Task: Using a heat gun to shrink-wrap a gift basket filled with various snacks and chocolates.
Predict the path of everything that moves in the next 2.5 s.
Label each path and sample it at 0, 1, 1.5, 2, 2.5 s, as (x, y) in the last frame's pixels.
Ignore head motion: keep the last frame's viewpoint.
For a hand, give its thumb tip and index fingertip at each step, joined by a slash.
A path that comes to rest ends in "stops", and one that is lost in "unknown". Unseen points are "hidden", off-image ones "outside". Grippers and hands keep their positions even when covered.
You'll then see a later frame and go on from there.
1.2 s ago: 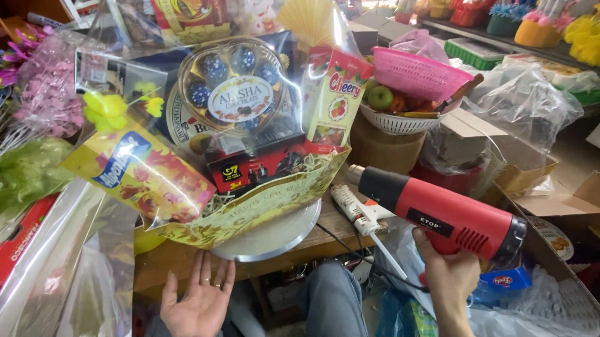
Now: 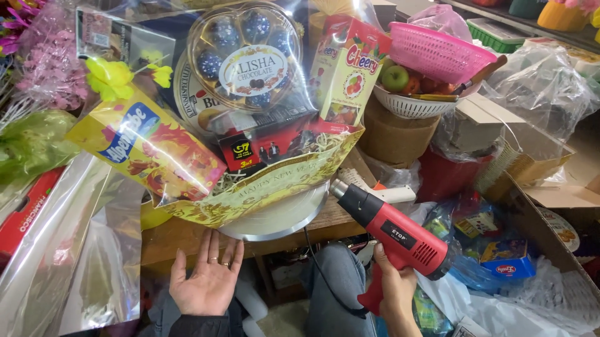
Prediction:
red and black heat gun: (396, 232) (366, 251) (368, 261) (441, 242) (430, 277)
plastic-wrapped gift basket of snacks: (239, 117) (246, 117) (245, 125) (237, 124) (246, 131)
round silver turntable: (275, 210) (277, 208) (275, 208) (265, 214) (264, 217)
left hand: (179, 249)/(209, 231) (193, 259)/(223, 240) (217, 261)/(245, 244) (235, 258)/(265, 244) (237, 256)/(254, 246)
right hand: (378, 244)/(386, 250) (347, 265)/(355, 266) (353, 281)/(354, 287) (410, 262)/(438, 246) (404, 293)/(403, 308)

